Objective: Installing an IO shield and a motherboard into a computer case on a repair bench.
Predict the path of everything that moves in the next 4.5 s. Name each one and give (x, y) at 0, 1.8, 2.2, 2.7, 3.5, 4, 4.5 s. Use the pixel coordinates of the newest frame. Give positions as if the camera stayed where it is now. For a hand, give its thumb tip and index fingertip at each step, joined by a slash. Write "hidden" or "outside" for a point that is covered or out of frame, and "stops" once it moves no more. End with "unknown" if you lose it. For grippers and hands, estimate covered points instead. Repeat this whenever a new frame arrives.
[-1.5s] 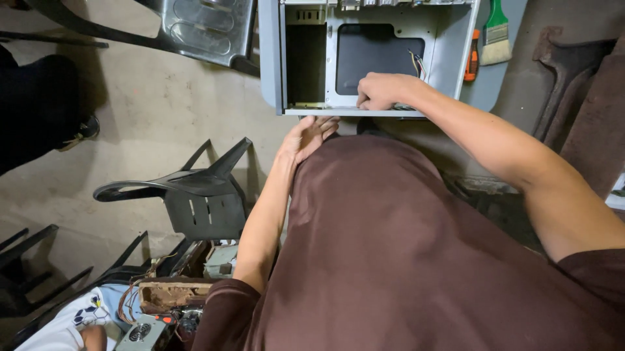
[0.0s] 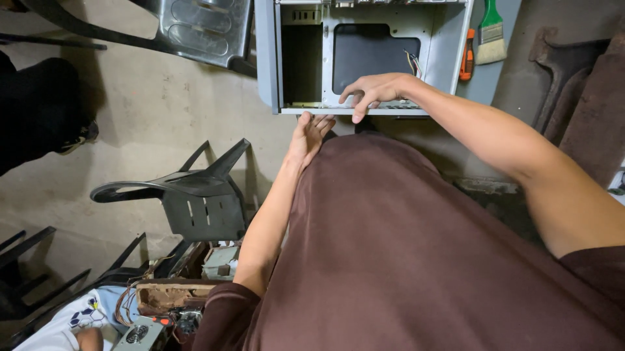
black motherboard: hidden outside (392, 37) (370, 55) (364, 54) (365, 55) (373, 62)
left hand: (304, 111)/(322, 114) outside (338, 48)/(323, 31) (328, 59)/(313, 50) (325, 60)/(313, 57) (327, 58)/(316, 54) (337, 62)/(328, 67)
right hand: (353, 121)/(340, 103) outside (419, 42)/(475, 7) (392, 79)/(433, 36) (395, 67)/(422, 27) (396, 66)/(422, 30) (400, 66)/(429, 32)

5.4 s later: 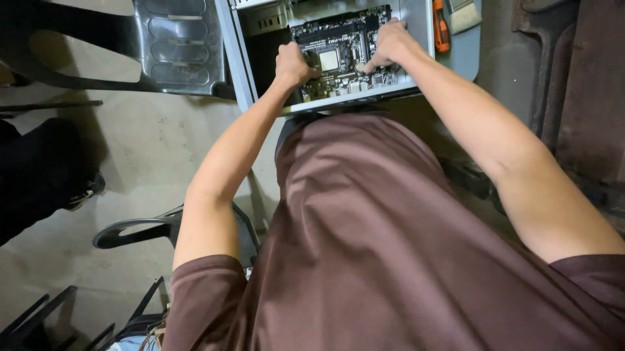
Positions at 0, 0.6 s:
right hand: (361, 74)/(387, 29) (366, 68)/(382, 46)

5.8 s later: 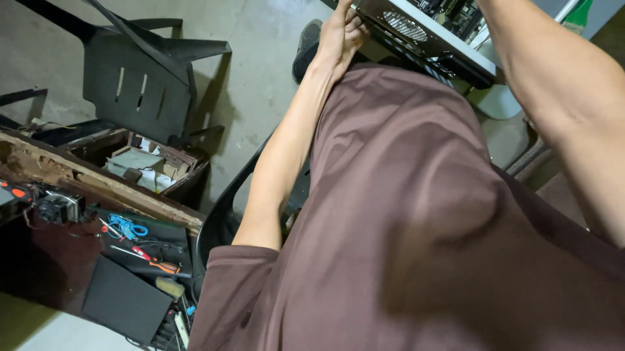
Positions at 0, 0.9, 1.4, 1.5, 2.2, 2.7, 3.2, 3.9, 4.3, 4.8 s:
black motherboard: hidden hidden hidden (424, 3) (430, 7) (427, 13) (427, 20) (427, 18) (422, 21) (437, 13)
left hand: outside/(343, 23) (365, 34)/(359, 31) (351, 62)/(352, 51) (351, 65)/(351, 53) outside outside outside (455, 11)/outside (446, 14)/outside (442, 27)/outside

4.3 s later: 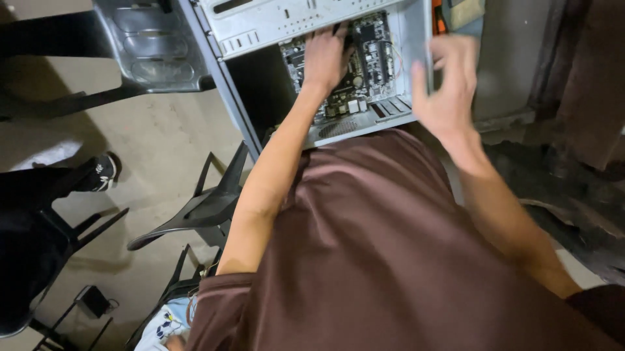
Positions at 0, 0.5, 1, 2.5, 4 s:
black motherboard: (340, 68) (343, 65) (342, 67) (344, 63) (344, 56)
left hand: (352, 47)/(345, 19) (357, 54)/(351, 20) (357, 54)/(349, 34) (357, 49)/(351, 25) (345, 40)/(350, 9)
right hand: (418, 70)/(418, 54) (398, 129)/(364, 92) (391, 130)/(359, 97) (408, 79)/(401, 61) (395, 28)/(395, 26)

